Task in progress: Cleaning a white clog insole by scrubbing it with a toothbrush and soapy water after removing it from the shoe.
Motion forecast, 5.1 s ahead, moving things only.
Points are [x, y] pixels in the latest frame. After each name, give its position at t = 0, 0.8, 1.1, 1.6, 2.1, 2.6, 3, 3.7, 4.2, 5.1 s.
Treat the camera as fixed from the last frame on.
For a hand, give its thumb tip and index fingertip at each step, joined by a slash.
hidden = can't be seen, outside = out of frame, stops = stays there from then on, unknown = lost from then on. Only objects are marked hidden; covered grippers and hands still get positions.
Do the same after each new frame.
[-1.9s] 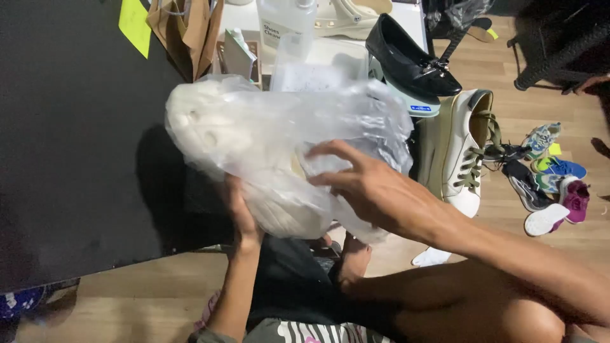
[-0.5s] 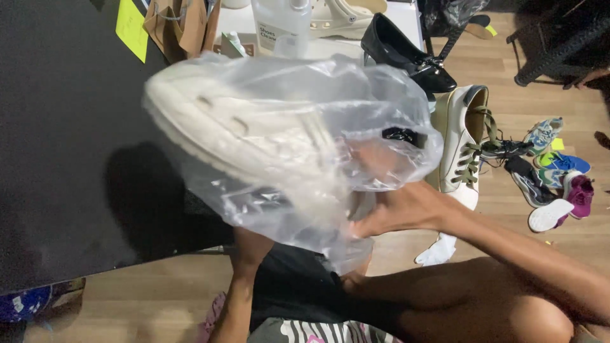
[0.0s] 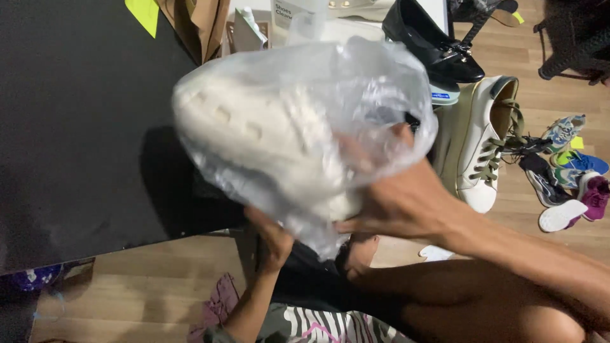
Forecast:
clear plastic bag: [310, 133] [280, 169] [261, 206] [248, 276] [230, 272] [233, 266] stops
white clog: [267, 138] [396, 151] [408, 220] [364, 147] [352, 137] [345, 133] [306, 151] [305, 145] [307, 139] [311, 141]
left hand: [296, 188]/[283, 181] [208, 188]/[203, 175] [199, 227]/[201, 218] [207, 295]/[203, 294] [225, 305]/[216, 312] [274, 236]/[274, 235] [334, 212]/[332, 191] [295, 191]/[311, 167] [338, 195]/[305, 151] [307, 186]/[293, 173]
right hand: [337, 216]/[329, 145] [445, 201]/[440, 115] [523, 261]/[439, 182] [444, 151]/[420, 119] [435, 134]/[412, 127] [423, 127]/[402, 132] [402, 130]/[364, 145] [372, 132]/[366, 150] [349, 203]/[346, 146] [360, 191]/[361, 137]

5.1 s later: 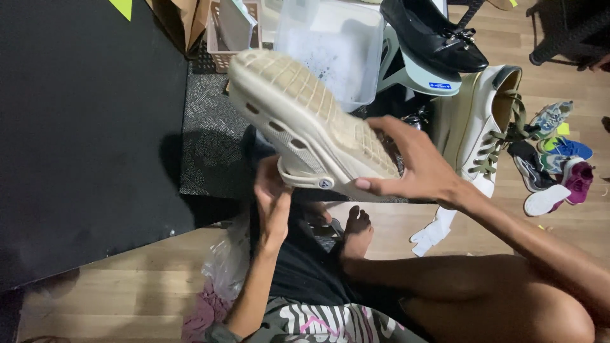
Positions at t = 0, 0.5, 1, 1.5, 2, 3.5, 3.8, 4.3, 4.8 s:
white clog: [310, 129] [296, 117] [342, 107] [340, 120] [332, 139] [286, 124] [278, 129] [277, 126] [288, 141]
white insole: hidden hidden [355, 172] [360, 176] [353, 184] hidden [334, 189] [338, 191] [310, 183]
left hand: [305, 177]/[290, 163] [308, 165]/[306, 151] [367, 195]/[347, 160] [328, 206]/[318, 183] [325, 190]/[325, 170] [303, 200]/[294, 148] [293, 195]/[293, 157] [300, 187]/[294, 147] [256, 174]/[283, 144]
right hand: [363, 185]/[364, 125] [353, 190]/[368, 112] [408, 136]/[369, 144] [417, 138]/[377, 153] [411, 155]/[382, 163] [347, 207]/[340, 157] [340, 210]/[334, 163] [340, 212]/[338, 163] [347, 236]/[319, 200]

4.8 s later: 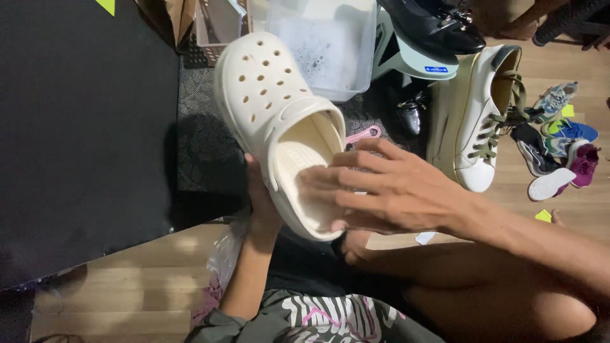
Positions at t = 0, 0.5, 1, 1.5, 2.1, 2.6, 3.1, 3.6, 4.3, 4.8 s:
white clog: [281, 129] [303, 145] [318, 173] [310, 173] [269, 170] [266, 132] [249, 141] [248, 122] [249, 132] [257, 121]
white insole: [305, 171] [308, 178] [327, 207] [336, 209] [324, 183] [323, 162] [303, 170] [311, 168] [304, 158] [335, 168]
left hand: [249, 164]/[277, 132] [259, 156]/[293, 131] [281, 174]/[312, 161] [286, 177]/[311, 159] [271, 193]/[263, 163] [264, 169]/[274, 136] [239, 185]/[247, 148] [233, 186]/[237, 147] [210, 170]/[215, 123] [209, 146]/[232, 103]
right hand: [341, 224]/[311, 189] [327, 249]/[288, 202] [336, 266]/[327, 236] [346, 291]/[335, 232] [353, 220]/[336, 183] [356, 196]/[322, 146] [356, 200]/[317, 166] [362, 206]/[330, 168] [373, 192]/[329, 168] [417, 210]/[352, 171]

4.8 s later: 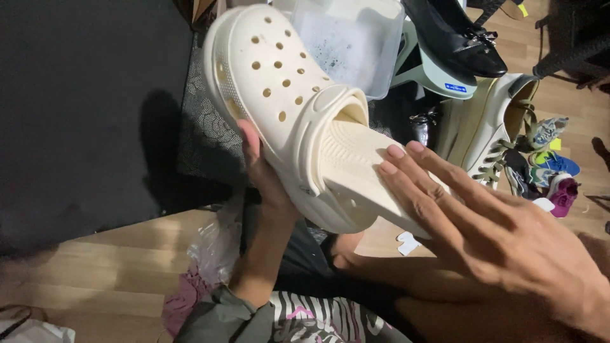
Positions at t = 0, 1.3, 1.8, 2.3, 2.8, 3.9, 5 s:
white clog: [286, 114] [289, 142] [261, 161] [236, 184] [236, 124] [206, 119] [206, 119]
white insole: [367, 170] [425, 168] [391, 204] [448, 250] [433, 189] [327, 156] [255, 143]
left hand: [240, 130]/[263, 93] [279, 190]/[285, 149] [247, 206]/[242, 181] [204, 220]/[211, 206] [199, 103]/[217, 92] [319, 167]/[329, 152] [243, 143]/[250, 111]
right hand: [439, 222]/[390, 173] [484, 225]/[462, 158] [394, 251]/[385, 146] [486, 314]/[460, 197] [460, 241]/[457, 155] [383, 203]/[374, 137] [405, 202]/[393, 163]

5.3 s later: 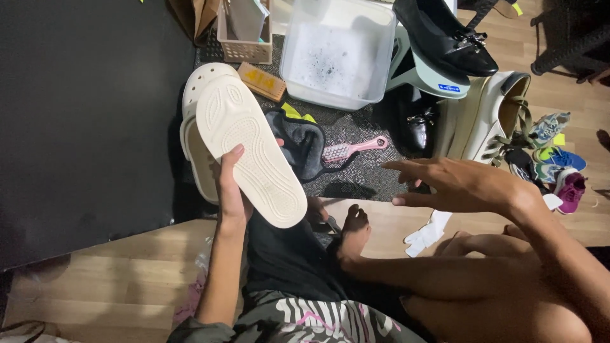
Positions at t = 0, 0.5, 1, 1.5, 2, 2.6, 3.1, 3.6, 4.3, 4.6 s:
white insole: [251, 151] [252, 152] [253, 154] [253, 154] [312, 152] [267, 145] [262, 140] [267, 137] [272, 132] [281, 125]
red toothbrush: hidden hidden [353, 134] [353, 134] [353, 134] [342, 127] [365, 125] [408, 45] [369, 66] [366, 75]
left hand: [239, 153]/[248, 122] [242, 143]/[256, 124] [240, 144]/[257, 126] [242, 146]/[257, 127] [319, 169]/[300, 129] [261, 139]/[264, 124] [266, 130]/[260, 119] [266, 144]/[255, 111] [272, 124]/[262, 108] [288, 102]/[274, 100]
right hand: [401, 202]/[388, 165] [375, 228]/[365, 201] [375, 223]/[368, 199] [372, 222]/[369, 197] [348, 228]/[352, 208] [362, 143]/[363, 134] [396, 128]/[396, 123] [421, 81]/[408, 88] [381, 74]/[380, 69] [377, 75]/[375, 76]

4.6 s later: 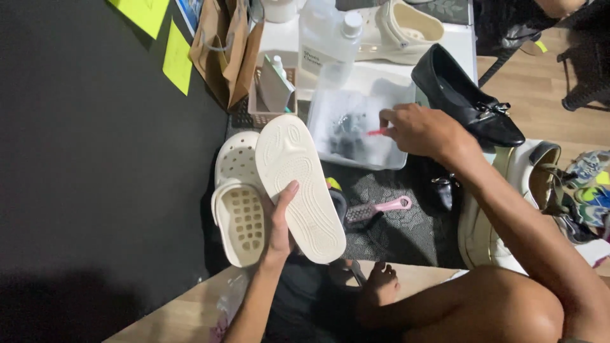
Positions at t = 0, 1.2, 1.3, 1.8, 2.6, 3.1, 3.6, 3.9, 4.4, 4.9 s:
white insole: [299, 188] [279, 177] [278, 176] [283, 175] [287, 172] [289, 168] [298, 165] [296, 154] [316, 145] [325, 137]
red toothbrush: [377, 132] [368, 114] [362, 127] [363, 120] [397, 110] [380, 124] [365, 133] [388, 104] [409, 106] [427, 98]
left hand: [305, 172]/[293, 160] [239, 169]/[264, 148] [238, 167]/[265, 148] [244, 181]/[261, 165] [252, 169]/[287, 144] [256, 164]/[288, 138] [256, 151]/[294, 141] [258, 144]/[297, 133] [278, 121]/[316, 122] [286, 123]/[324, 116]
right hand: [389, 127]/[388, 127] [382, 115]/[383, 114] [376, 123]/[376, 122] [379, 117]/[378, 117] [430, 120]/[429, 117] [396, 125]/[401, 116] [374, 126]/[377, 126] [411, 107]/[411, 107] [430, 124]/[422, 112] [434, 126]/[429, 113]

